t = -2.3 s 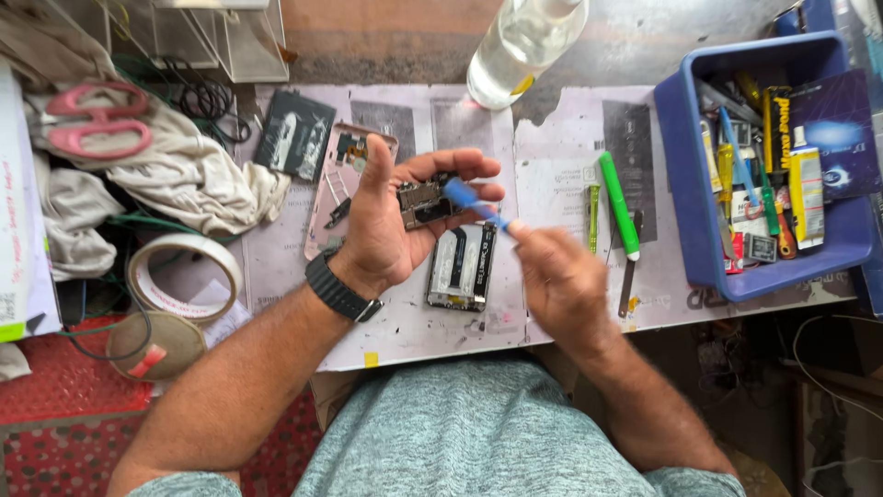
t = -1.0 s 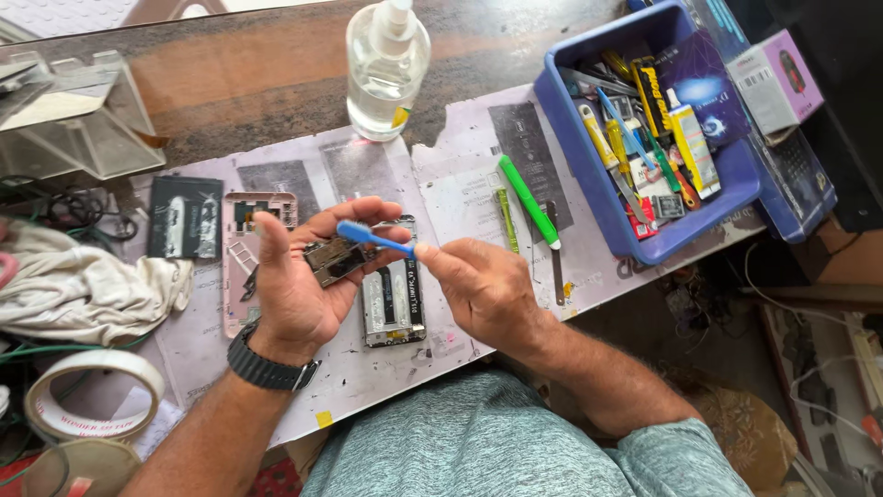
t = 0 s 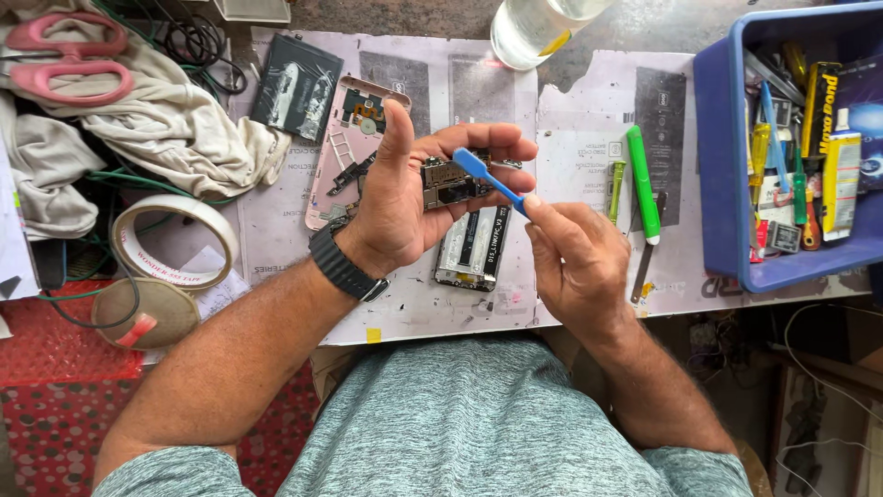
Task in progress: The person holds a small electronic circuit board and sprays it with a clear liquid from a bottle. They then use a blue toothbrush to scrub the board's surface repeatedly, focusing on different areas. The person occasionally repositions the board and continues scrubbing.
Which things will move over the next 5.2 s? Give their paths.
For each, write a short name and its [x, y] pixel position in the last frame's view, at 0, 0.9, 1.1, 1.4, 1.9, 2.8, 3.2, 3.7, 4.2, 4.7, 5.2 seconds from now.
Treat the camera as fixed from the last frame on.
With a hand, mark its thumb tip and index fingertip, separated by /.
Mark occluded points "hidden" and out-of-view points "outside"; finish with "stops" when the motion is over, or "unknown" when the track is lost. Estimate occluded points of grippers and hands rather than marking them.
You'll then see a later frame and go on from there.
small circuit board: [454, 181] [448, 177] [448, 176] [449, 170] [450, 168] [433, 152] [432, 150] [430, 149] [438, 149] [441, 153] [442, 158]
blue toothbrush: [520, 203] [494, 197] [507, 203] [496, 216] [493, 211] [476, 224] [469, 216] [451, 209] [465, 213] [470, 204] [502, 190]
left hand: [377, 105]/[515, 134] [370, 98]/[505, 131] [374, 109]/[502, 128] [381, 123]/[504, 123] [369, 112]/[502, 120] [328, 87]/[474, 110] [324, 85]/[468, 107] [329, 95]/[468, 98] [342, 104]/[473, 104] [346, 108]/[482, 104] [355, 99]/[485, 100]
right hand: [525, 224]/[525, 199] [509, 221]/[507, 195] [520, 227]/[520, 199] [515, 232]/[515, 207] [503, 233]/[498, 207] [501, 238]/[494, 212] [479, 241]/[478, 214] [466, 241]/[466, 205] [473, 245]/[475, 211] [486, 229]/[489, 196] [508, 214]/[515, 182]

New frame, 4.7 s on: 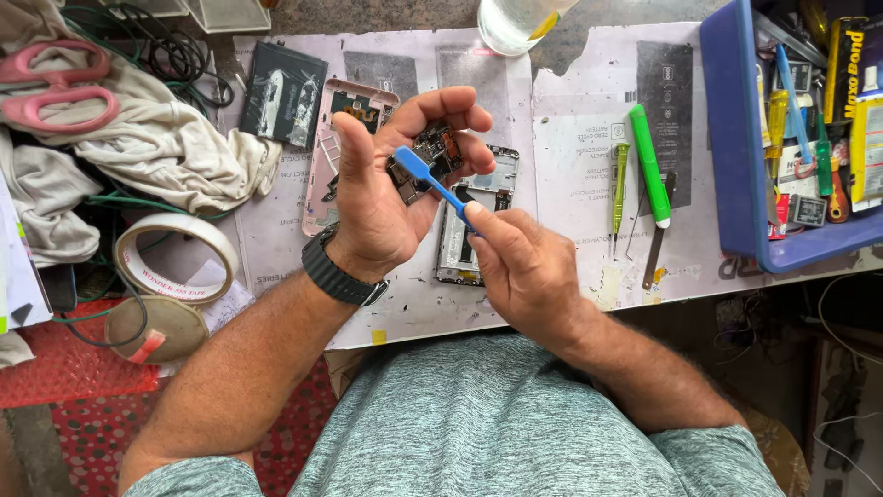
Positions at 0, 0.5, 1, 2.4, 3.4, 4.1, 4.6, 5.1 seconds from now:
blue toothbrush: [461, 208] [493, 192] [508, 185] [536, 202] [498, 201] [488, 198] [465, 205] [467, 201]
left hand: [322, 127]/[465, 107] [330, 117]/[468, 102] [334, 116]/[471, 104] [305, 90]/[453, 96] [315, 104]/[459, 98] [336, 112]/[481, 99] [331, 111]/[475, 96] [327, 109]/[474, 95]
right hand: [479, 232]/[478, 201] [502, 215]/[504, 184] [511, 212]/[514, 181] [533, 228]/[537, 198] [502, 231]/[500, 202] [502, 223]/[500, 193] [481, 229]/[475, 198] [487, 224]/[484, 193]

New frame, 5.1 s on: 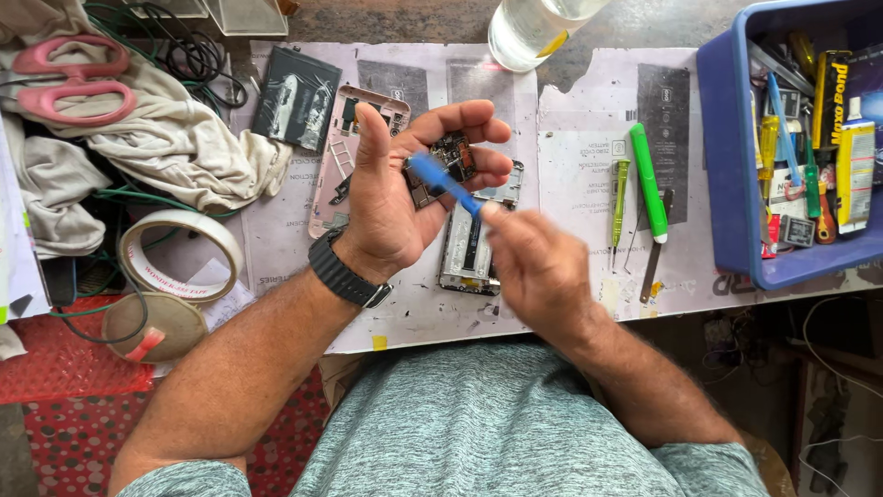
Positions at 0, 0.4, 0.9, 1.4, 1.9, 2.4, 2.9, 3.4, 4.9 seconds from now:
small circuit board: [439, 170] [437, 173] [437, 166] [430, 166] [431, 163] [430, 159] [429, 159] [425, 157] [424, 145]
blue toothbrush: [476, 210] [502, 191] [511, 199] [505, 199] [474, 216] [463, 228] [594, 196] [581, 201] [581, 201]
clear spray bottle: [539, 23] [539, 23] [539, 23] [539, 23] [539, 23] [539, 23] [539, 23] [539, 23] [539, 223]
left hand: [349, 116]/[486, 109] [349, 116]/[484, 108] [330, 96]/[474, 106] [329, 96]/[472, 105] [327, 97]/[471, 104] [322, 99]/[466, 110] [320, 92]/[461, 99] [326, 92]/[458, 96] [330, 77]/[461, 82]
right hand: [493, 233]/[493, 202] [511, 218]/[515, 187] [520, 216]/[522, 186] [511, 230]/[511, 201] [482, 248]/[477, 218] [478, 257]/[475, 226] [582, 227]/[596, 197] [549, 136]/[671, 43] [498, 242]/[534, 155]

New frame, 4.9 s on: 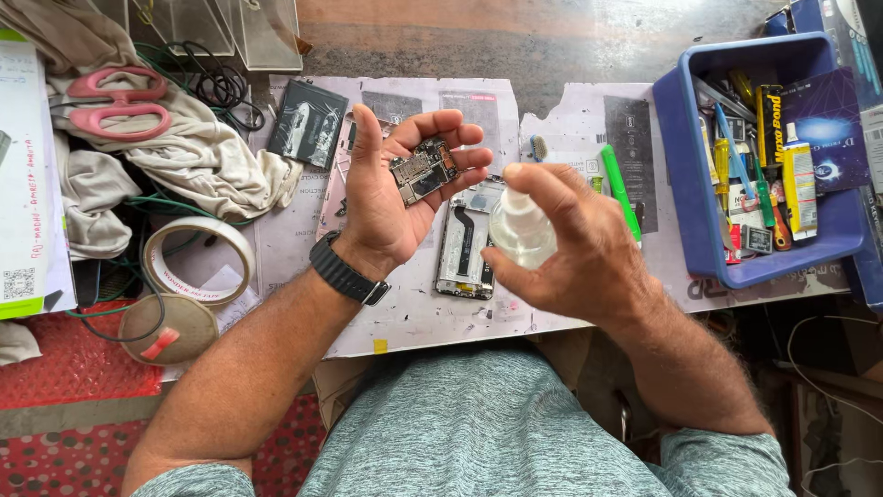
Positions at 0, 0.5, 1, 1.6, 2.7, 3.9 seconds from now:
blue toothbrush: [552, 214] [552, 214] [552, 214] [503, 210] [456, 203] [491, 190]
clear spray bottle: [523, 225] [585, 144] [549, 56] stops
left hand: [348, 114]/[453, 120] [345, 114]/[448, 120] [353, 118]/[449, 116] [339, 112]/[448, 121] [354, 130]/[466, 124] [360, 131]/[468, 126]
right hand: [490, 250]/[515, 168] [535, 151]/[624, 59] [559, 67]/[650, 15] [500, 235]/[502, 205] [463, 234]/[454, 193] [491, 215]/[490, 177]

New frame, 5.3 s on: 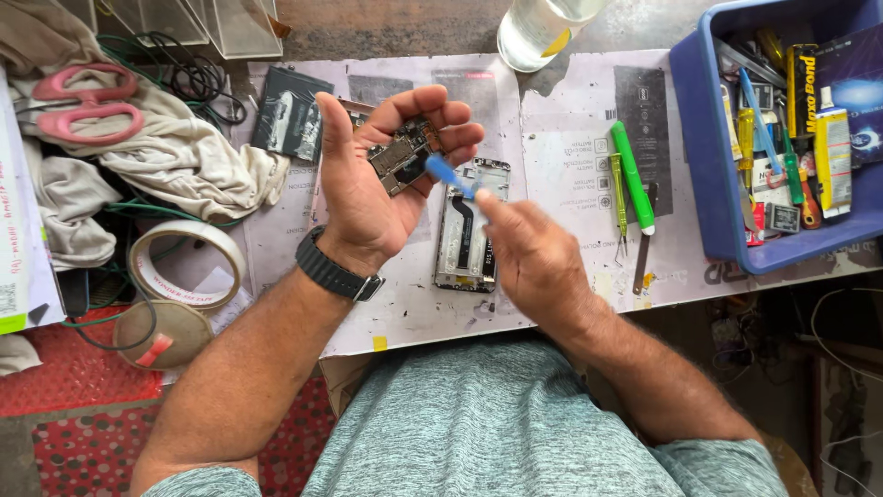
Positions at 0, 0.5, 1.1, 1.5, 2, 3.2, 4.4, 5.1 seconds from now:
blue toothbrush: [486, 204] [481, 203] [459, 212] [454, 205] [454, 201] [478, 174] [446, 198] [437, 203]
left hand: [302, 98]/[438, 94] [300, 99]/[437, 97] [295, 109]/[435, 98] [303, 113]/[445, 106] [317, 118]/[460, 109] [310, 100]/[450, 105] [317, 113]/[455, 107] [308, 114]/[449, 110]
right hand: [488, 229]/[482, 190] [480, 226]/[475, 186] [472, 227]/[451, 197] [469, 223]/[445, 189] [461, 223]/[447, 184] [487, 194]/[477, 155] [453, 220]/[449, 177] [447, 229]/[441, 185]

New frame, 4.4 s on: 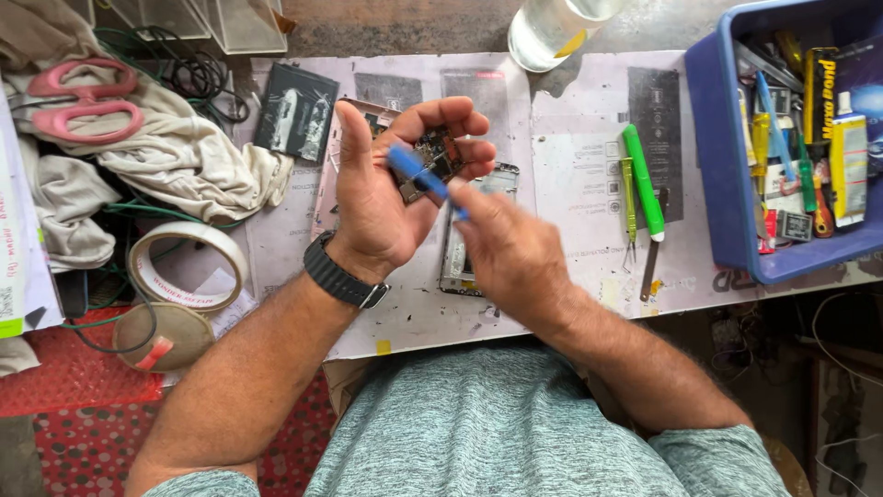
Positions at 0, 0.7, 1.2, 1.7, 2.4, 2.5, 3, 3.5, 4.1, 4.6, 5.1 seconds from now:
small circuit board: [425, 164] [421, 162] [417, 162] [417, 163] [413, 154] [413, 155] [415, 153] [415, 155] [411, 155] [410, 159] [403, 163]
blue toothbrush: [453, 202] [443, 205] [464, 208] [481, 184] [499, 197] [498, 198] [493, 204] [491, 205] [486, 221] [466, 223] [465, 218]
left hand: [323, 114]/[464, 108] [313, 115]/[458, 111] [309, 101]/[456, 101] [313, 116]/[452, 101] [299, 95]/[444, 90] [299, 94]/[445, 91] [295, 91]/[443, 92] [299, 97]/[442, 99] [300, 105]/[440, 102] [307, 108]/[436, 116] [298, 112]/[426, 120]
right hand: [459, 223]/[456, 181] [453, 232]/[447, 188] [468, 227]/[465, 186] [483, 210]/[487, 170] [498, 216]/[501, 175] [499, 215]/[499, 175] [496, 222]/[493, 185] [493, 220]/[491, 185] [487, 234]/[481, 196] [475, 240]/[464, 207] [477, 236]/[467, 202]

